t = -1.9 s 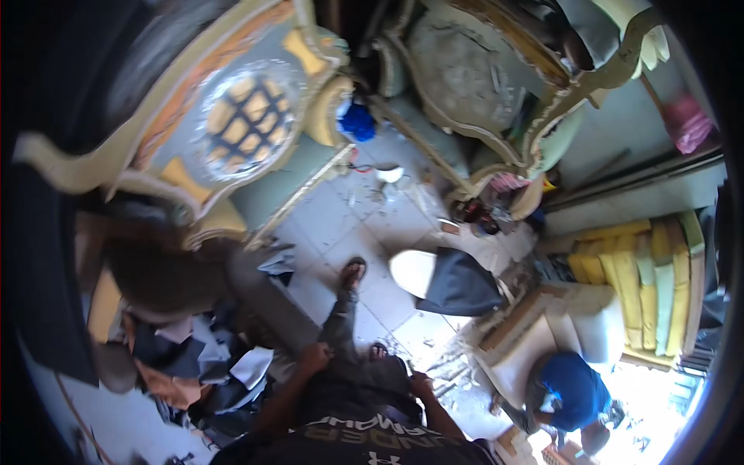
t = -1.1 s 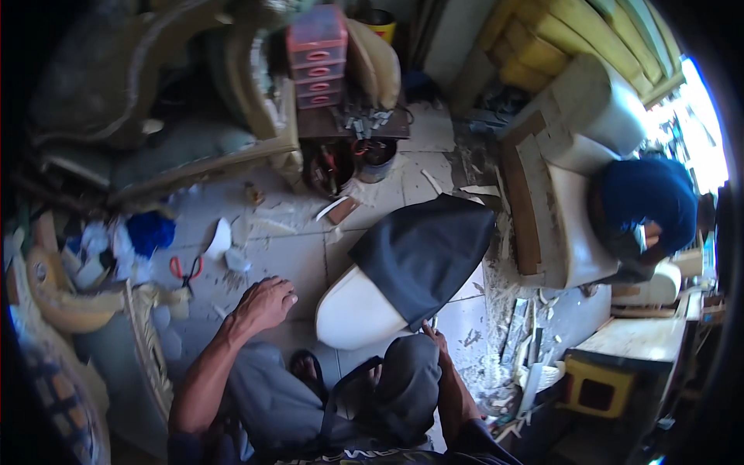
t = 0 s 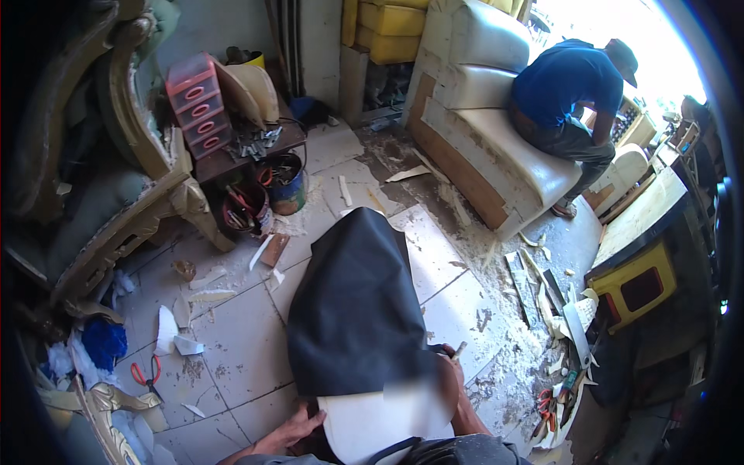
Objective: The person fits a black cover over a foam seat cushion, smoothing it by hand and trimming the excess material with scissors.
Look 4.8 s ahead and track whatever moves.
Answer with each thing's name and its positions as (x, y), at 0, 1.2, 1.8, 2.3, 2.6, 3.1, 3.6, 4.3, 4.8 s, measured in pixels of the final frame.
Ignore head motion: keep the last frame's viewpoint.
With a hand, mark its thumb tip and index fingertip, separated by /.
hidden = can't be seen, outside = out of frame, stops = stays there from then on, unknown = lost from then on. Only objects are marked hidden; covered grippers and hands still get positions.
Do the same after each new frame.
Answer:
marker pen: (459, 350) (438, 332) (460, 308) (470, 306) (459, 317) (427, 293) (419, 274) (401, 226) (431, 311)
left hand: (321, 403)/(311, 393) (284, 320)/(269, 318) (284, 367)/(258, 354) (279, 375)/(275, 370) (285, 362)/(282, 353) (308, 299)/(314, 301) (311, 274)/(317, 276) (336, 218)/(346, 226) (315, 322)/(306, 308)
right hand: (439, 355)/(443, 347) (425, 336)/(422, 343) (444, 313)/(443, 319) (453, 313)/(452, 317) (448, 321)/(448, 328) (418, 295)/(424, 299) (415, 278)/(418, 277) (394, 226)/(387, 229) (421, 310)/(419, 310)

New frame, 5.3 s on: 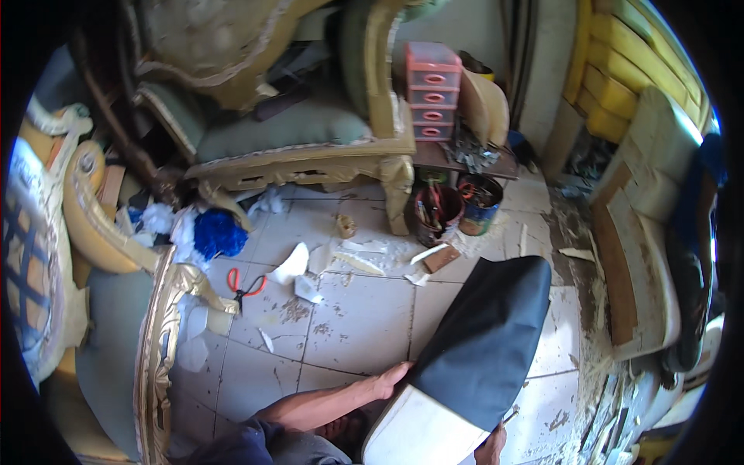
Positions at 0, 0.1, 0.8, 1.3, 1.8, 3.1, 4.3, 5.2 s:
plain black vinyl sheet: (486, 343) (480, 337) (493, 325) stops
marker pen: (509, 416) (506, 413) (537, 419) hidden hidden hidden hidden hidden
left hand: (423, 368)/(432, 377) (414, 361)/(424, 369) (347, 300)/(351, 304) (475, 389)/(495, 370) (464, 374)/(487, 358) (621, 460)/(613, 449) (647, 34)/(647, 38) unknown
right hand: (501, 414)/(491, 416) (498, 410)/(485, 415) (532, 414)/(537, 410) unknown

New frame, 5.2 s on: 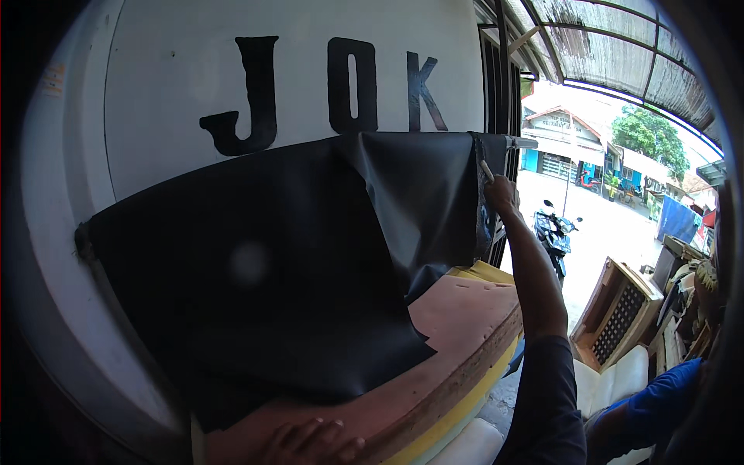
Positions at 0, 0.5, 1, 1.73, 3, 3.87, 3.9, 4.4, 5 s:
black seat cover with patterned blue trim: (491, 186) (492, 198) (520, 209) (534, 137) outside hidden hidden hidden hidden
marker pen: (487, 172) (507, 153) (534, 113) (530, 90) hidden hidden hidden hidden hidden
left hand: outside/(356, 443) outside/(355, 444) outside/(347, 448) outside/(351, 449) outside unknown
right hand: (489, 182)/(490, 180) (495, 160)/(498, 169) (521, 121)/(532, 127) (523, 108)/(527, 110) unknown

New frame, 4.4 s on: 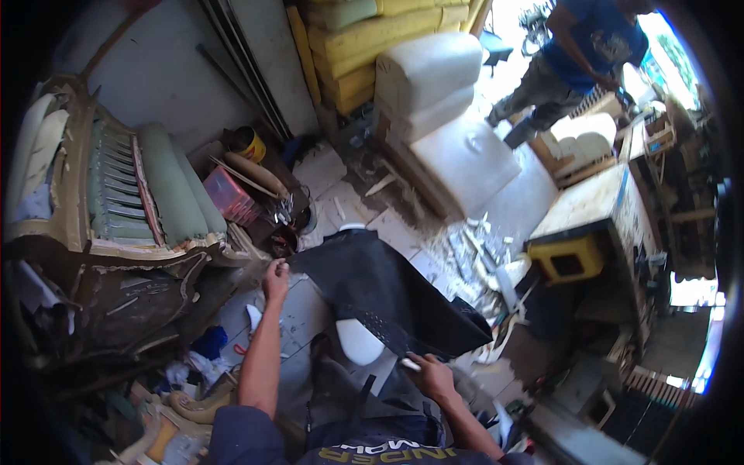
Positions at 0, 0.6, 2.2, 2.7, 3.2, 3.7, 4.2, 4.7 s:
white foam seat cushion: (358, 339) (358, 339) (358, 339) (368, 302) (388, 293) (376, 310) (348, 305) (348, 305)
plain black vinyl sheet: (355, 236) (355, 236) (504, 361) hidden hidden hidden (498, 358) (498, 358)
black seat cover with patterned blue trim: (384, 296) (349, 295) (357, 302) (350, 299) (350, 299) (395, 323) (390, 320) (379, 324)
marker pen: (412, 365) (381, 395) hidden (413, 399) (451, 353) (427, 319) (423, 335) (404, 294)
left hand: (288, 266)/(286, 265) (305, 376)/(302, 379) (355, 291)/(357, 287) (362, 239)/(359, 224) (344, 254)/(334, 247) (358, 316)/(358, 311) (387, 326)/(384, 321) (387, 323)/(394, 326)
right hand: (408, 371)/(410, 356) (372, 392)/(377, 394) (497, 432)/(504, 438) (392, 391)/(404, 384) (438, 346)/(435, 346) (419, 319)/(416, 323) (417, 339)/(421, 342) (404, 309)/(408, 302)

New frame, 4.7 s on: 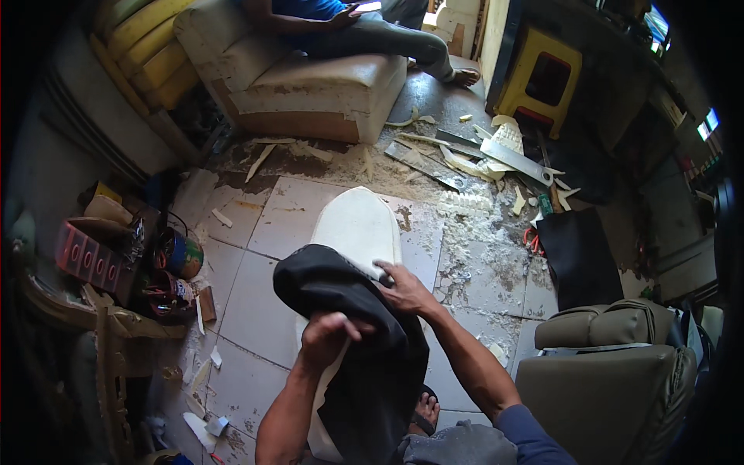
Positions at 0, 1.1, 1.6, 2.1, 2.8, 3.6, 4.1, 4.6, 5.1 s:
black seat cover with patterned blue trim: (366, 349) (339, 398) (365, 289) (359, 287) (351, 298) (356, 304) (353, 317) (351, 321) (339, 320)
marker pen: (370, 272) (465, 348) stops
left hand: (335, 323)/(357, 320) (250, 390)/(262, 374) (317, 177)/(329, 193) (328, 174)/(337, 185) (311, 199)/(317, 203) (319, 202)/(322, 202) (296, 285)/(284, 283) (314, 295)/(313, 293) (277, 297)/(300, 288)
right hand: (372, 284)/(376, 272) (416, 457)/(381, 429) (404, 180)/(396, 190) (384, 185)/(383, 191) (365, 192)/(369, 202) (363, 203)/(364, 201) (400, 279)/(399, 281) (405, 308)/(400, 308) (398, 311)/(396, 312)

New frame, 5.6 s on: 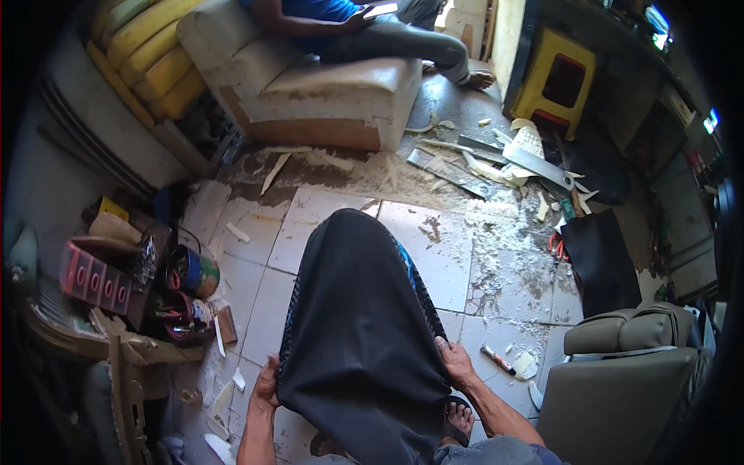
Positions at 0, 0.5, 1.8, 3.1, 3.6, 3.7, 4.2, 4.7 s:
black seat cover with patterned blue trim: (360, 337) (356, 336) (360, 319) (359, 301) (359, 296) (359, 295) (359, 302) (357, 306)
left hand: (273, 349)/(299, 351) (279, 357)/(287, 356) (305, 362)/(305, 367) (333, 250)/(339, 261) (333, 229)/(339, 238) (330, 229)/(336, 239) (342, 224)/(340, 236) (305, 240)/(315, 252)
right hand: (438, 338)/(426, 347) (448, 345)/(442, 361) (433, 350)/(431, 356) (361, 222)/(361, 247) (358, 224)/(359, 232) (356, 224)/(358, 233) (350, 231)/(353, 242) (386, 243)/(388, 256)

